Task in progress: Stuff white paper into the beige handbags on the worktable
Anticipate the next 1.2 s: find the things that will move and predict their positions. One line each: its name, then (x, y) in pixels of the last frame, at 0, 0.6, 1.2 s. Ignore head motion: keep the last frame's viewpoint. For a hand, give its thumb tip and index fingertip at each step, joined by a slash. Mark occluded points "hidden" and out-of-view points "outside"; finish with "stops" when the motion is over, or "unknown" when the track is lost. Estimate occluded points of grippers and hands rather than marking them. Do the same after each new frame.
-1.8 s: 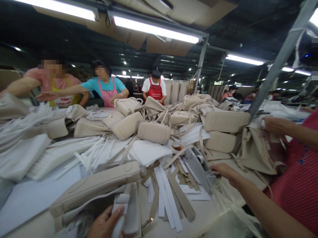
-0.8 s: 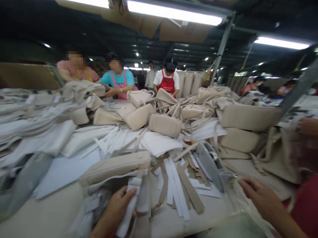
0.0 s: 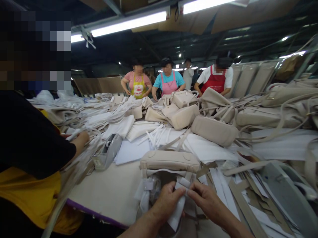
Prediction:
right hand: (187, 190)/(192, 198) (186, 189)/(190, 197) (188, 188)/(188, 177)

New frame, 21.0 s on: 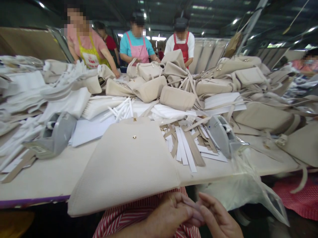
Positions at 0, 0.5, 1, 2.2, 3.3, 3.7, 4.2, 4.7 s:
beige handbag: (128, 169) (128, 169) (128, 169) (128, 169) (128, 163) (128, 162) (129, 157) (128, 160)
small white paper piece: (195, 209) (196, 211) (186, 211) (187, 211) (197, 196) (194, 193) (191, 192) (192, 190)
left hand: (195, 214)/(196, 209) (192, 216)/(191, 210) (192, 219)/(190, 212) (187, 218)/(191, 206) (192, 193)/(192, 190) (193, 191)/(189, 188) (193, 190)/(187, 187) unknown

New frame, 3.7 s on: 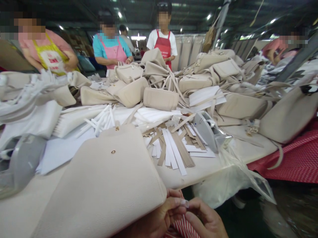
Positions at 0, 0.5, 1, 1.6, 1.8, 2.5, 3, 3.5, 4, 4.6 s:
beige handbag: (104, 186) (106, 179) (104, 183) (103, 187) (103, 189) (102, 190) (102, 191) (101, 192) (102, 191) (104, 190)
right hand: (188, 213)/(185, 213) (240, 172)/(239, 169) (187, 209)/(185, 195) (188, 207)/(186, 193) (185, 208)/(180, 195) (184, 209)/(180, 209) (186, 201)/(180, 198) (181, 199)/(173, 196) (180, 198)/(173, 198) (179, 211)/(176, 211)

